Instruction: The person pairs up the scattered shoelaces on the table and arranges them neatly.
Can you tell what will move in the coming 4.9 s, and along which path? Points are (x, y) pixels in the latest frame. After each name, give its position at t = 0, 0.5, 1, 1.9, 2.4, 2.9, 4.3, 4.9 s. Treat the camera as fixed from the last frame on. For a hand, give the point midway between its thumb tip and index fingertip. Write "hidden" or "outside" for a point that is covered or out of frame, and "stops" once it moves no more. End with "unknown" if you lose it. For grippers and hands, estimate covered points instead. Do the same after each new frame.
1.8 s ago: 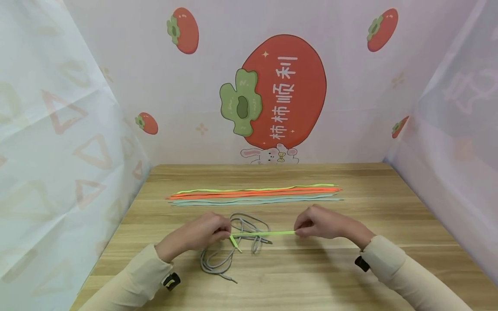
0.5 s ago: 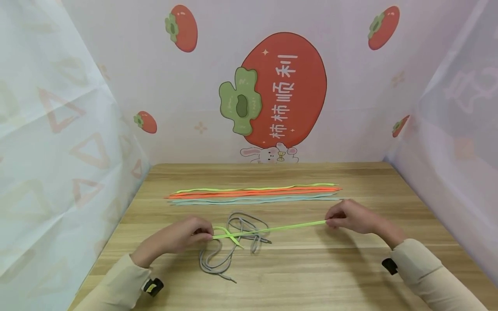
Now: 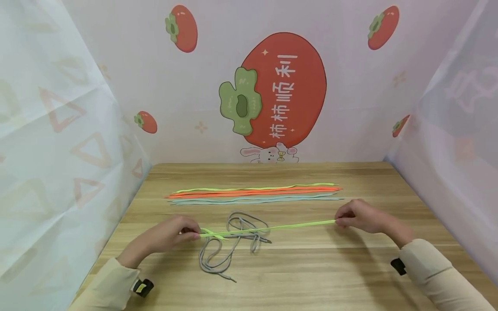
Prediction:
neon yellow shoelace: (253, 230) (256, 228) (256, 225) (255, 214) (260, 202) (258, 191) (258, 187) (257, 187)
left hand: (195, 240) (182, 238) (165, 234) (153, 220) (163, 207) (166, 197) (171, 193) (169, 183)
right hand: (334, 226) (342, 225) (348, 225) (352, 217) (352, 205) (349, 192) (336, 184) (334, 183)

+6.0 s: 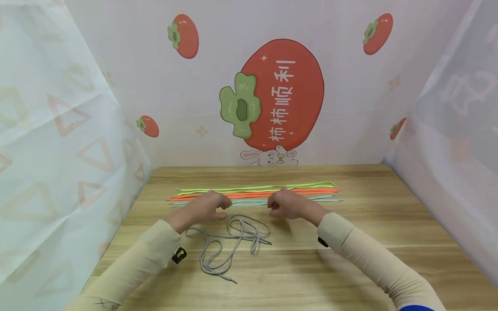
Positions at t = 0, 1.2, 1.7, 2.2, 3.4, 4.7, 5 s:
gray shoelace: (248, 220) (247, 226) (250, 223) (245, 224) (251, 223) (265, 224) (267, 221)
left hand: (226, 213) (234, 231) (225, 227) (203, 227) (180, 234) (167, 234) (155, 228)
right hand: (266, 212) (257, 236) (269, 234) (291, 233) (338, 224) (379, 209) (384, 209)

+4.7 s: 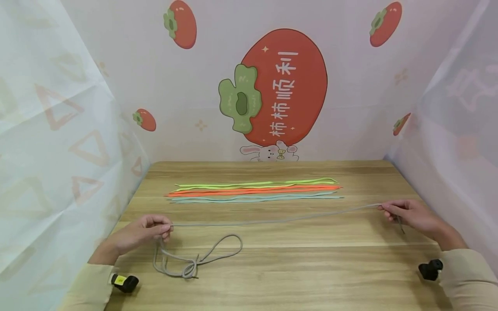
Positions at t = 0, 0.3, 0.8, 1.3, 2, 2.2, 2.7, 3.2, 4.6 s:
gray shoelace: (265, 221) (266, 218) (267, 214) (270, 212) (273, 202) stops
left hand: (164, 233) (151, 226) (135, 220) (127, 213) (135, 200) (138, 201) (143, 209) (142, 215) (185, 264)
right hand: (381, 208) (386, 207) (390, 205) (388, 204) (383, 201) (382, 202) (379, 204) (378, 196) (316, 216)

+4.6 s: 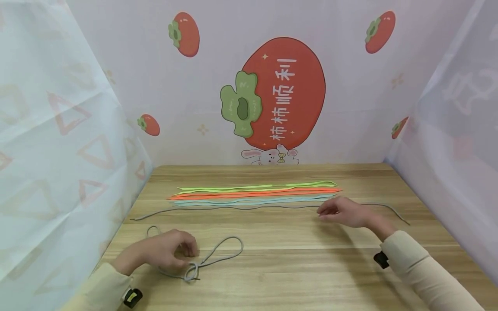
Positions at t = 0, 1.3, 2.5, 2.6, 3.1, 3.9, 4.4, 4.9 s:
gray shoelace: (202, 263) (244, 261) (251, 234) (249, 234) (242, 232) (244, 230) (245, 230) (249, 230)
left hand: (188, 263) (237, 262) (236, 246) (232, 246) (208, 243) (187, 242) (178, 238) (170, 237)
right hand: (315, 217) (247, 263) (261, 237) (262, 236) (276, 230) (305, 229) (318, 229) (331, 228)

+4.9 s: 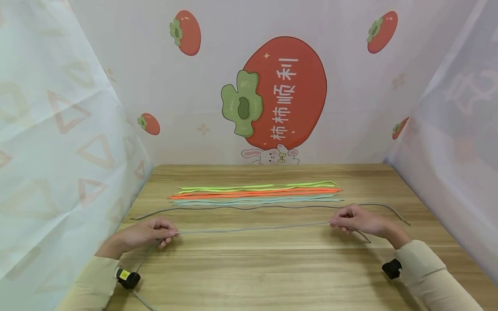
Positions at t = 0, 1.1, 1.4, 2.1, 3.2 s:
gray shoelace: (249, 230) (251, 227) (252, 225) (257, 219) (264, 215)
left hand: (170, 237) (157, 232) (153, 230) (144, 224) (144, 210)
right hand: (332, 228) (354, 222) (358, 220) (371, 217) (377, 208)

